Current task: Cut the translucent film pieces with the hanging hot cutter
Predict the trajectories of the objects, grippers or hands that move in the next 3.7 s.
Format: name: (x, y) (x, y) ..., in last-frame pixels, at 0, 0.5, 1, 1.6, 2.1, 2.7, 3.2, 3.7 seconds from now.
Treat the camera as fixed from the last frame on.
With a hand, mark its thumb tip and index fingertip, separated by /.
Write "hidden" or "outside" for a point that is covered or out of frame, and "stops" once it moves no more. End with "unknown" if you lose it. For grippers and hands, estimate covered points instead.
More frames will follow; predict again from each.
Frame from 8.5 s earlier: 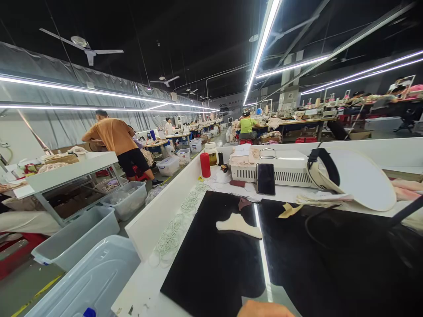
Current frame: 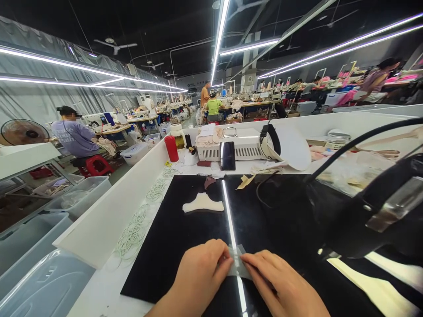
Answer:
left hand: (224, 261)/(226, 263) (224, 259)/(224, 264) (224, 260)/(225, 264) (224, 260)/(225, 265) (224, 260)/(224, 265) (238, 267)/(241, 267) (242, 271)/(243, 268) (242, 271)/(243, 266)

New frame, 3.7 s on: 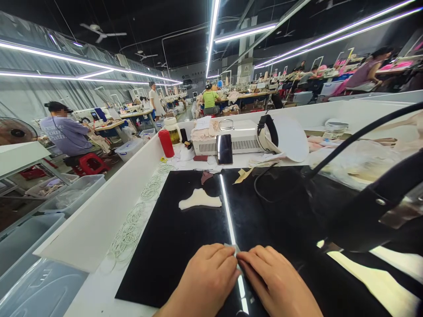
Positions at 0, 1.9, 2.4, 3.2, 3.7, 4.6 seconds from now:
translucent film piece: (235, 256) (249, 273) stops
black hot cutter: (377, 210) (387, 197) (281, 202) (277, 200) (270, 202) (274, 201)
left hand: (240, 268)/(241, 262) (261, 294)/(247, 272) (259, 294)/(244, 275) (257, 292)/(244, 273) stops
right hand: (246, 264)/(240, 263) (349, 204)/(343, 190) (258, 212)/(276, 188) (254, 209)/(272, 190) (248, 210)/(266, 194) (249, 206)/(265, 197)

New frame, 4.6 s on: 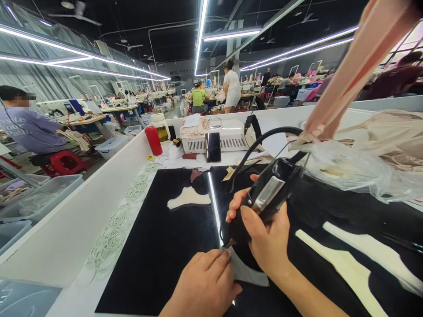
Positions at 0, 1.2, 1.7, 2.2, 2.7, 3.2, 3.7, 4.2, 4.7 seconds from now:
translucent film piece: (239, 269) (241, 265) (230, 255) (231, 253) (230, 254) (225, 264) (215, 277) (215, 281) (212, 284)
black hot cutter: (266, 198) (334, 227) (341, 224) (330, 226) (338, 233) (306, 224) (255, 220) (251, 227) (249, 231)
left hand: (243, 287)/(233, 269) (250, 288)/(245, 274) (271, 302)/(262, 281) (270, 298)/(264, 281) (270, 299)/(265, 281) (199, 284)/(206, 266) (200, 286)/(206, 272) (206, 284)/(207, 283) (198, 294)/(203, 283)
right hand: (238, 203)/(253, 193) (285, 233)/(308, 207) (293, 228)/(316, 203) (287, 229)/(309, 204) (294, 233)/(310, 208) (263, 245)/(275, 220) (222, 236)/(235, 208) (213, 242)/(228, 216) (213, 245)/(225, 221)

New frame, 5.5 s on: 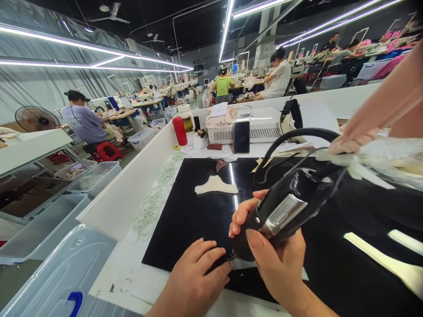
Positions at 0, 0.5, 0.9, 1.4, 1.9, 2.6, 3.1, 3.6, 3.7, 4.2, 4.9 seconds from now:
translucent film piece: (242, 263) (236, 262) (240, 263) (255, 256) (258, 255) (257, 254) (256, 258) (248, 264) (246, 266) (245, 266) (248, 247)
black hot cutter: (283, 214) (288, 218) (289, 213) (324, 198) (308, 197) (305, 198) (308, 207) (304, 220) (308, 222) (297, 225) (348, 198)
left hand: (226, 273)/(232, 266) (218, 264)/(226, 261) (224, 270)/(230, 263) (239, 270)/(248, 240) (252, 287)/(256, 244) (254, 298)/(258, 238) (253, 300)/(257, 236) (255, 301)/(259, 238) (254, 300)/(259, 240) (250, 292)/(259, 238) (224, 239)/(229, 243)
right hand: (243, 224)/(257, 202) (246, 226)/(258, 202) (251, 224)/(262, 202) (280, 205)/(294, 188) (266, 204)/(282, 191) (265, 206)/(280, 193) (267, 213)/(278, 198) (266, 224)/(274, 203) (269, 229)/(274, 206) (270, 235)/(267, 208) (303, 202)/(320, 184)

